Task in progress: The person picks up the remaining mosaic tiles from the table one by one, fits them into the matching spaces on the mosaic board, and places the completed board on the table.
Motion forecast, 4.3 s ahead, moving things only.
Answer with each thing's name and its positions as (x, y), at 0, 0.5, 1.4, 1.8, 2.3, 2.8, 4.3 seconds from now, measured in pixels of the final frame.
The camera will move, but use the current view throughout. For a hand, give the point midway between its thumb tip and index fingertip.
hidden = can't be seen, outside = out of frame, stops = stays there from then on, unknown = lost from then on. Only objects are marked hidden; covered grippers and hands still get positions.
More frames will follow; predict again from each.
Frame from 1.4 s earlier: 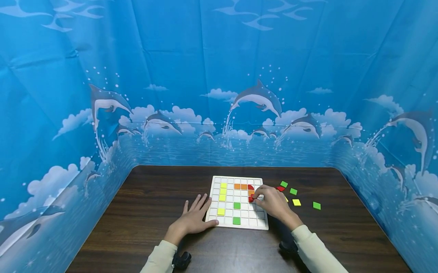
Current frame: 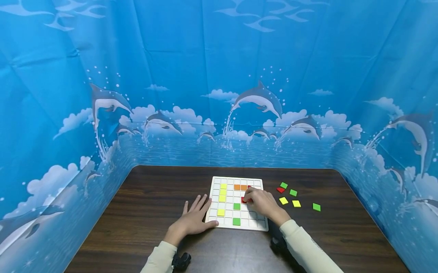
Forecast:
right hand: (240, 203) (240, 205) (251, 200) (261, 195) (272, 191) (277, 190) (277, 194)

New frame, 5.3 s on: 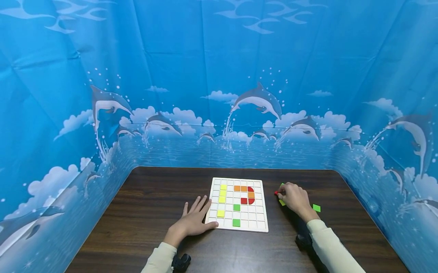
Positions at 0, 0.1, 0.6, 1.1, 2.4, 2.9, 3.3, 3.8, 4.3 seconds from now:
red quarter-circle tile: (276, 193) (276, 193) (271, 194) (264, 194) (247, 196) (241, 198) (238, 199) stops
right hand: (274, 195) (273, 195) (267, 196) (260, 196) (243, 200) (236, 201) (233, 201) stops

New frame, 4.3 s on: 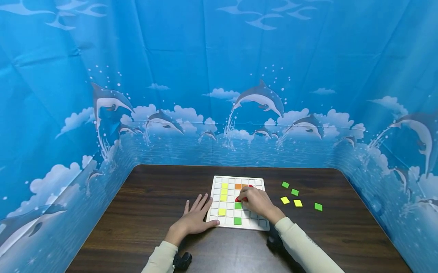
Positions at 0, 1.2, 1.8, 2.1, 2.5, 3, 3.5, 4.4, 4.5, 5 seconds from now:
right hand: (235, 202) (243, 202) (267, 200) (284, 201) (300, 203) (310, 206) (312, 209) (313, 209) (313, 209) (309, 208)

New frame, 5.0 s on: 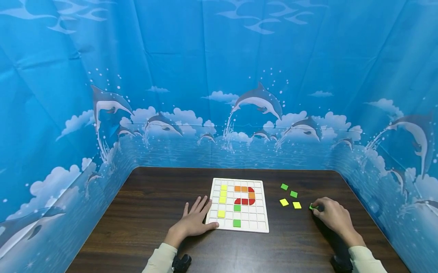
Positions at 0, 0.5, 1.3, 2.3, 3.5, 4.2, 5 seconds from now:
green square tile: (312, 207) (307, 204) (294, 202) (276, 201) (251, 205) (242, 209) (237, 214)
right hand: (308, 210) (302, 208) (291, 207) (272, 206) (248, 209) (237, 212) (231, 218)

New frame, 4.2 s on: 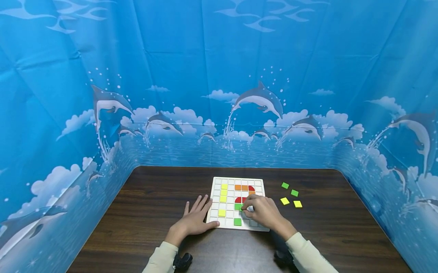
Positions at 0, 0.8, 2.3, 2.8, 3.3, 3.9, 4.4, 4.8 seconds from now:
right hand: (238, 211) (232, 217) (236, 215) (250, 207) (265, 202) (282, 197) (289, 195) (290, 195)

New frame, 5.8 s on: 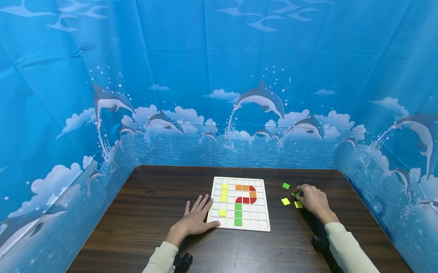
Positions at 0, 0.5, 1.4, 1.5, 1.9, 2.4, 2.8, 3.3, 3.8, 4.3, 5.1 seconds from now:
green square tile: (295, 193) (293, 194) (282, 196) (281, 196) (275, 198) (269, 201) (262, 206) (253, 211) (245, 220) stops
right hand: (290, 196) (288, 196) (278, 199) (277, 199) (271, 202) (265, 206) (258, 210) (250, 215) (242, 223) stops

